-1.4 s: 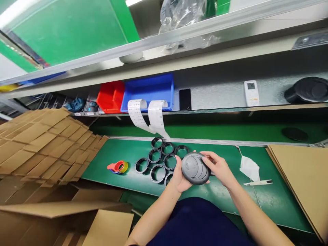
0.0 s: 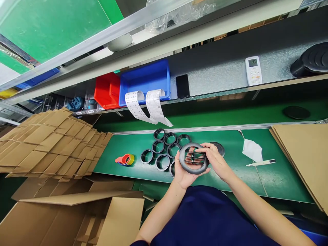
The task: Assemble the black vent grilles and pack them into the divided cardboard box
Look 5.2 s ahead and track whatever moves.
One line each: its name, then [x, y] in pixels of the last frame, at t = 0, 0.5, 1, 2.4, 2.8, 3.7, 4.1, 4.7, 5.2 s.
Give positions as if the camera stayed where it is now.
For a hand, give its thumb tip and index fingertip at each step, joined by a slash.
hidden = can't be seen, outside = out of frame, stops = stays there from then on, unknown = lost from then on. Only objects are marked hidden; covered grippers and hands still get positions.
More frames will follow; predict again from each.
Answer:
round black vent grille: [194, 159] [189, 172] [182, 141] hidden [191, 137] stops
round black vent grille: [296, 112] [296, 112] [296, 112] [280, 115] [226, 118] [187, 157] [188, 163] [187, 163] [183, 176]
left hand: [179, 151]/[194, 149] [183, 162]/[193, 165] [174, 174]/[174, 175] unknown
right hand: [207, 151]/[196, 151] [192, 187]/[187, 164] [182, 151]/[187, 136] [290, 106]/[290, 109] [236, 113]/[239, 119] [193, 152]/[186, 148] [192, 155]/[186, 157] [199, 154]/[189, 151] [186, 189]/[179, 164]

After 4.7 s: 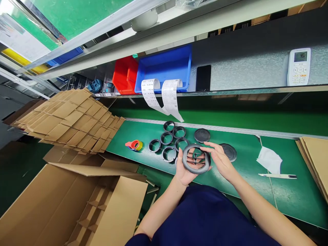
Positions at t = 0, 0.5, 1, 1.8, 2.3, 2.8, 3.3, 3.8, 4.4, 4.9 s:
round black vent grille: [196, 159] [188, 170] [199, 154] [203, 153] stops
round black vent grille: hidden hidden hidden outside outside [275, 103] [231, 131] [198, 157] [186, 161] [181, 165]
left hand: [180, 147]/[197, 146] [181, 159]/[193, 162] [172, 167]/[177, 169] unknown
right hand: [212, 153]/[201, 148] [190, 184]/[186, 159] [195, 161]/[198, 146] [283, 120]/[282, 120] outside [262, 116]/[261, 119] [228, 142]/[218, 144] [205, 149]/[197, 151] [198, 157]/[191, 152] [187, 179]/[184, 158]

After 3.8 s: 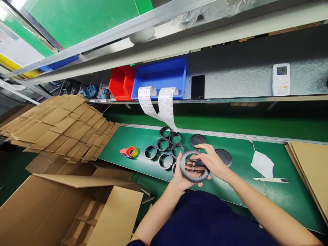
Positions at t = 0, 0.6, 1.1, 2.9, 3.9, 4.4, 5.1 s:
round black vent grille: [195, 165] [185, 169] [180, 174] outside outside stops
round black vent grille: [223, 158] [223, 158] [223, 158] [124, 216] [83, 234] [78, 234] [78, 234]
left hand: [181, 152]/[203, 159] [174, 157]/[193, 161] [171, 176]/[182, 182] [78, 244]/outside outside unknown
right hand: [202, 156]/[193, 158] [195, 164]/[187, 159] [184, 187]/[181, 165] [119, 223]/[103, 212] [84, 240]/[78, 237] outside [194, 168]/[196, 154]

